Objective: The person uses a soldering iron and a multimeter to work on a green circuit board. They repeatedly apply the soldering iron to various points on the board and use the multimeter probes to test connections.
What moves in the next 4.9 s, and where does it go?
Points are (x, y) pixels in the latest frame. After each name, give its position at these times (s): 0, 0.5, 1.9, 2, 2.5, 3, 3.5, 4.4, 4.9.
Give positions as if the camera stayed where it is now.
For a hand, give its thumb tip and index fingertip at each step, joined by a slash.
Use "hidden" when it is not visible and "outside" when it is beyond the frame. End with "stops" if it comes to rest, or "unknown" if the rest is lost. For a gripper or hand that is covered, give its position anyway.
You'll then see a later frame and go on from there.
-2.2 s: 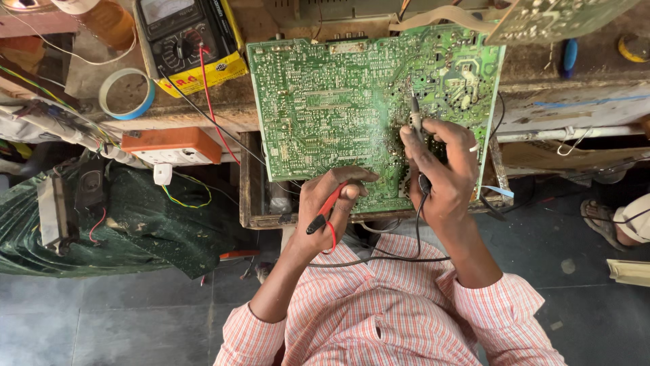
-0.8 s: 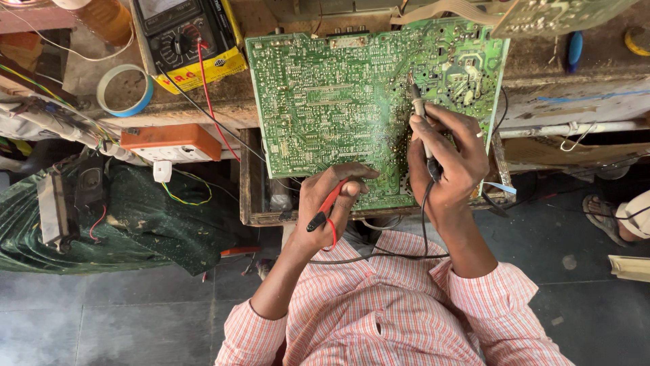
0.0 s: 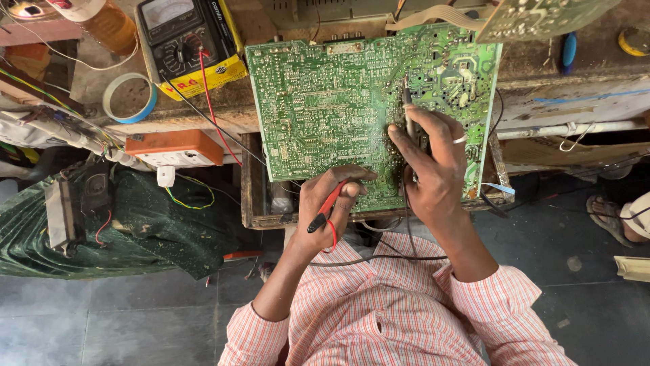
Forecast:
red multimeter probe: (327, 206) (326, 210) (322, 212) (322, 211) (318, 225) (292, 215) stops
black and grey multimeter probe: (410, 126) (416, 125) (408, 132) (421, 140) (385, 201) (324, 177) stops
left hand: (354, 185)/(363, 172) (357, 182)/(365, 176) (355, 183)/(363, 182) (354, 183)/(359, 180) (364, 210)/(343, 198) (331, 183)/(314, 180) stops
right hand: (405, 150)/(390, 128) (417, 151)/(391, 127) (413, 150)/(395, 133) (413, 150)/(403, 139) (381, 217)/(381, 196) outside outside outside outside

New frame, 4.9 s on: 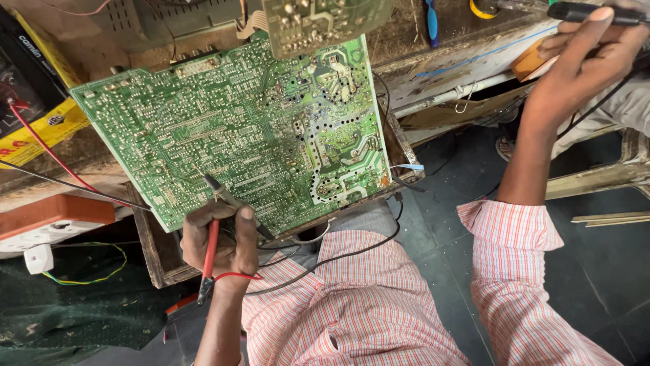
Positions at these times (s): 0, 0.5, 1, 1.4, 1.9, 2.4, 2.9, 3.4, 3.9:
red multimeter probe: (209, 258) (210, 258) (210, 258) (209, 260) (210, 259) (210, 259) (223, 249) (231, 244) (233, 248)
black and grey multimeter probe: (233, 202) (233, 202) (233, 201) (232, 202) (232, 200) (233, 201) (241, 194) (247, 189) (249, 190)
black-handled soldering iron: (569, 11) (560, 11) (554, 37) (550, 38) (549, 40) (545, 40) (527, 33) (405, 97) (400, 95)
left hand: (247, 208)/(223, 211) (247, 208)/(225, 211) (247, 208)/(225, 211) (247, 209)/(224, 211) (247, 208)/(224, 211) (248, 207)/(225, 210) (256, 202)/(237, 201) (262, 197)/(244, 198) (264, 199)/(247, 200)
right hand: (603, 17)/(594, 20) (596, 20)/(583, 25) (594, 40)/(583, 38) (591, 39)/(581, 39) (590, 46)/(575, 48) (585, 42)/(572, 44) (574, 74)/(545, 69) (447, 104)/(450, 93) (438, 103)/(441, 94)

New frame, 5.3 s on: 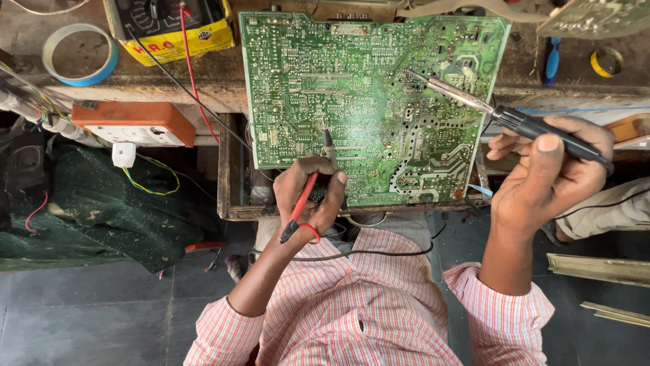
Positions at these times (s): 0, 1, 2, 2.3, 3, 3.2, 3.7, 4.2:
black-handled soldering iron: (509, 117) (507, 116) (508, 117) (508, 117) (518, 119) (517, 128) (502, 133) (497, 136)
right hand: (551, 136)/(551, 129) (549, 136)/(551, 129) (552, 136)/(551, 130) (551, 136)/(551, 130) (566, 146)/(563, 137) (563, 155)/(562, 145) (540, 156)/(544, 145) (534, 161)/(541, 150)

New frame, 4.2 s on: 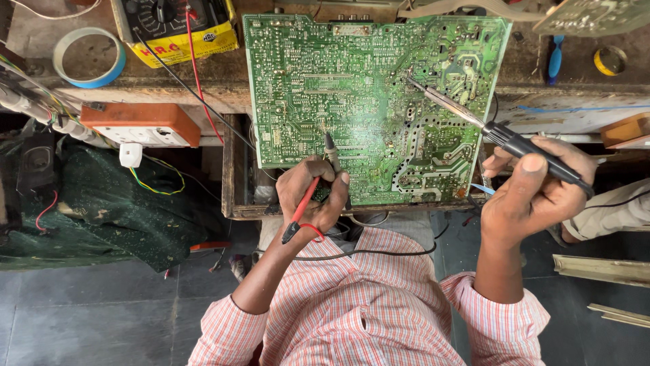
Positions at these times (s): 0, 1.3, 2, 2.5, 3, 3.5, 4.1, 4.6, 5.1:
right hand: (535, 158)/(542, 148) (527, 165)/(535, 154) (528, 164)/(535, 151) (532, 163)/(539, 151) (524, 166)/(534, 154) (517, 172)/(534, 156) (521, 171)/(534, 157) stops

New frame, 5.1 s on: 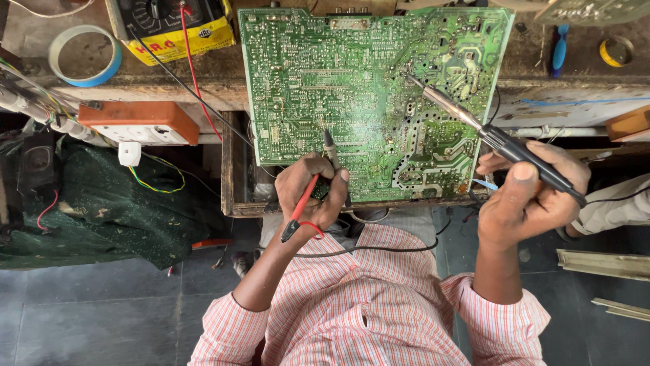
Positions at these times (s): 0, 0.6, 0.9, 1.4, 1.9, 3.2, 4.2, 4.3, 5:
right hand: (526, 167)/(538, 153) (524, 168)/(535, 153) (523, 168)/(538, 152) (528, 167)/(543, 151) (537, 169)/(549, 156) (541, 168)/(552, 156) (534, 163)/(545, 149) stops

